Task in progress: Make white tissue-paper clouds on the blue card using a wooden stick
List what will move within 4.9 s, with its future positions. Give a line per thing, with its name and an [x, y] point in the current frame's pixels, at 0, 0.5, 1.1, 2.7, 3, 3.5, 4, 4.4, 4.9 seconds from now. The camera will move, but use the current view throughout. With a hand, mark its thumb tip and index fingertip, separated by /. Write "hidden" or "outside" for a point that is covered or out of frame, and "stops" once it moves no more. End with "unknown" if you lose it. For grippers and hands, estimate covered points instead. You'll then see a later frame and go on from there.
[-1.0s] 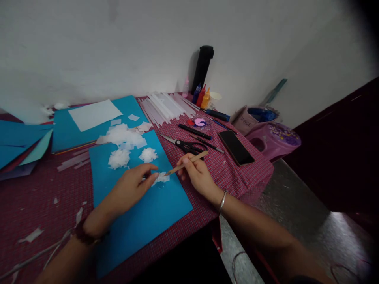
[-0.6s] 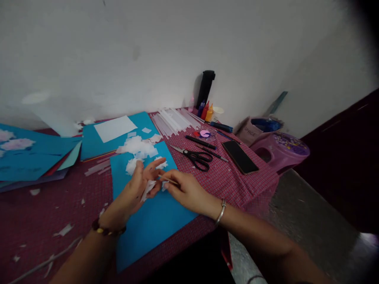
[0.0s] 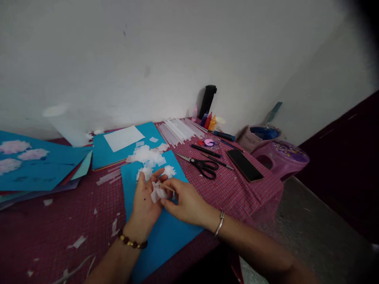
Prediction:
flat wooden stick: [168, 188] [183, 168] [195, 165] [202, 185] [203, 183] [203, 183] [210, 183] [204, 191] [199, 215]
bunch of white tissue-paper squares: [157, 192] [166, 189] [158, 193] hidden [165, 198] [175, 196] [175, 193] [173, 190] [167, 180]
left hand: [146, 173]/[162, 171] [168, 175]/[166, 177] [168, 179]/[158, 181] unknown
right hand: [163, 202]/[161, 194] [170, 179]/[173, 181] [183, 173]/[187, 174] [195, 187]/[193, 190] [195, 185]/[193, 189] [196, 184]/[195, 188] [203, 182]/[201, 188] [194, 193]/[192, 197] [190, 212]/[191, 212]

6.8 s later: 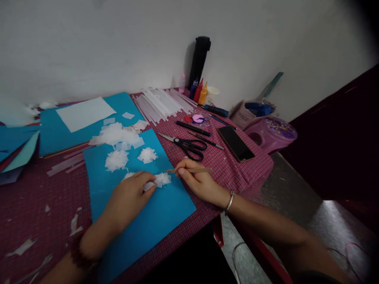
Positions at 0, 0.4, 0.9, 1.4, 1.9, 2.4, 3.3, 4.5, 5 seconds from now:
flat wooden stick: [189, 170] [195, 168] [168, 191] [176, 180] [185, 200] [181, 181] [189, 177] [186, 189] [179, 189]
bunch of white tissue-paper squares: [149, 185] [147, 190] [144, 199] [135, 178] [140, 172] [145, 183] hidden hidden hidden
left hand: [155, 182]/[156, 181] [154, 173]/[156, 177] [134, 175]/[157, 168] [142, 182]/[132, 184] [148, 173]/[143, 172] [149, 183]/[148, 183] [157, 183]/[155, 189] [160, 176]/[152, 190] [151, 171]/[149, 182]
right hand: [179, 170]/[176, 174] [184, 168]/[176, 172] [152, 196]/[158, 191] [170, 192]/[168, 189] [178, 202]/[168, 203] [179, 184]/[172, 185] [178, 180]/[173, 182] [173, 188]/[168, 193] [166, 191]/[164, 194]

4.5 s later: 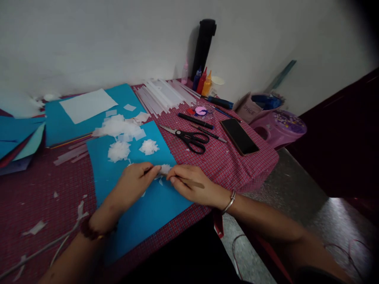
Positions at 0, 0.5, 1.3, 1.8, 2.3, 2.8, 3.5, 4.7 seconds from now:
flat wooden stick: [187, 181] [179, 180] [165, 178] [172, 173] [187, 184] [183, 174] [189, 171] [190, 186]
bunch of white tissue-paper squares: hidden hidden hidden [147, 174] [135, 164] [143, 178] [159, 180] hidden
left hand: [161, 168]/[152, 181] [152, 162]/[150, 173] [134, 153]/[141, 164] [150, 170]/[140, 171] [139, 161]/[137, 161] [147, 173]/[142, 175] [160, 174]/[158, 170] [154, 165]/[154, 172]
right hand: [173, 179]/[169, 183] [166, 181]/[164, 185] [148, 184]/[157, 180] [156, 179]/[165, 174] [179, 187]/[174, 191] [174, 177]/[168, 178] [175, 174]/[170, 176] [175, 184]/[170, 186]

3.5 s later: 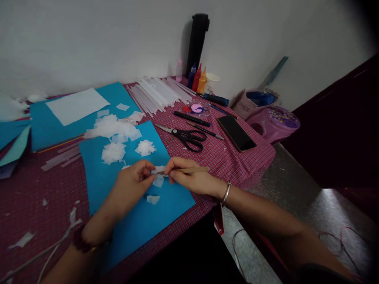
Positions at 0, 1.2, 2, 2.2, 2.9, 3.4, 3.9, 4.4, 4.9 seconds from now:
flat wooden stick: [187, 170] [188, 185] [188, 174] [195, 180] [167, 196] [169, 170] [175, 170] [180, 172] [195, 185]
bunch of white tissue-paper squares: [156, 181] hidden hidden hidden [138, 193] [152, 179] [152, 178] [129, 196] [130, 168]
left hand: [157, 175]/[155, 170] [151, 166]/[151, 172] [157, 182]/[159, 186] [158, 181]/[159, 184] [122, 157]/[154, 152] [152, 169]/[152, 168] [156, 176]/[152, 170] [144, 166]/[151, 169] [138, 166]/[127, 172]
right hand: [173, 175]/[168, 177] [173, 184]/[168, 187] [173, 179]/[170, 182] [179, 180]/[177, 186] [146, 196]/[150, 191] [157, 177]/[162, 174] [161, 175]/[167, 171] [160, 172]/[169, 168] [177, 184]/[168, 184]

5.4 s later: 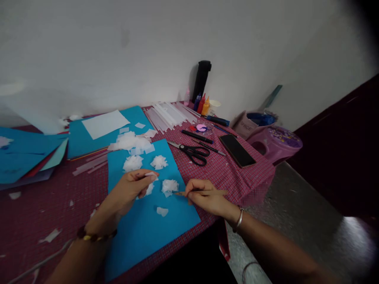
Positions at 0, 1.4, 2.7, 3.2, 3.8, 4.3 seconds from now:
flat wooden stick: [201, 192] [195, 197] [188, 187] [184, 189] [199, 186] [204, 200]
bunch of white tissue-paper squares: [152, 177] [154, 183] [159, 191] [169, 189] [174, 197] [172, 192]
left hand: [158, 176]/[157, 178] [161, 181]/[158, 187] [168, 196]/[161, 200] [168, 190]/[162, 200] [172, 196]/[162, 205] [173, 193]/[165, 199]
right hand: [190, 197]/[188, 199] [181, 196]/[178, 201] [182, 191]/[181, 194] [176, 192]/[179, 191] [199, 189]/[190, 191] [196, 199]/[192, 203]

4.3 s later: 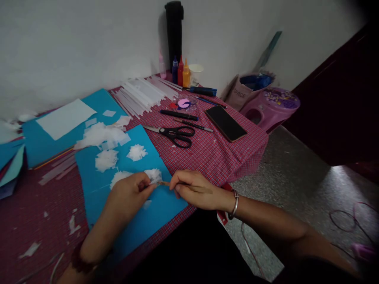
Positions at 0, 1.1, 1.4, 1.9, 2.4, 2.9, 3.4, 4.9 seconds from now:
flat wooden stick: [187, 187] [187, 185] [179, 194] [158, 197] [159, 193] [167, 181] [180, 188] [179, 183]
small white tissue-paper piece: [147, 204] [147, 204] [147, 204] [146, 199] [147, 198] [139, 192] [141, 182] [152, 187]
left hand: [155, 184]/[147, 191] [136, 188]/[140, 190] [139, 203]/[145, 200] [141, 197]/[137, 207] [147, 203]/[140, 204] [136, 197]/[129, 196] [137, 183]/[134, 186] [149, 189]/[148, 184]
right hand: [178, 187]/[173, 193] [180, 188]/[176, 193] [172, 196]/[167, 202] [149, 203]/[150, 202] [148, 202]/[153, 197] [159, 190]/[159, 188] [171, 187]/[166, 195] [170, 182]/[163, 188]

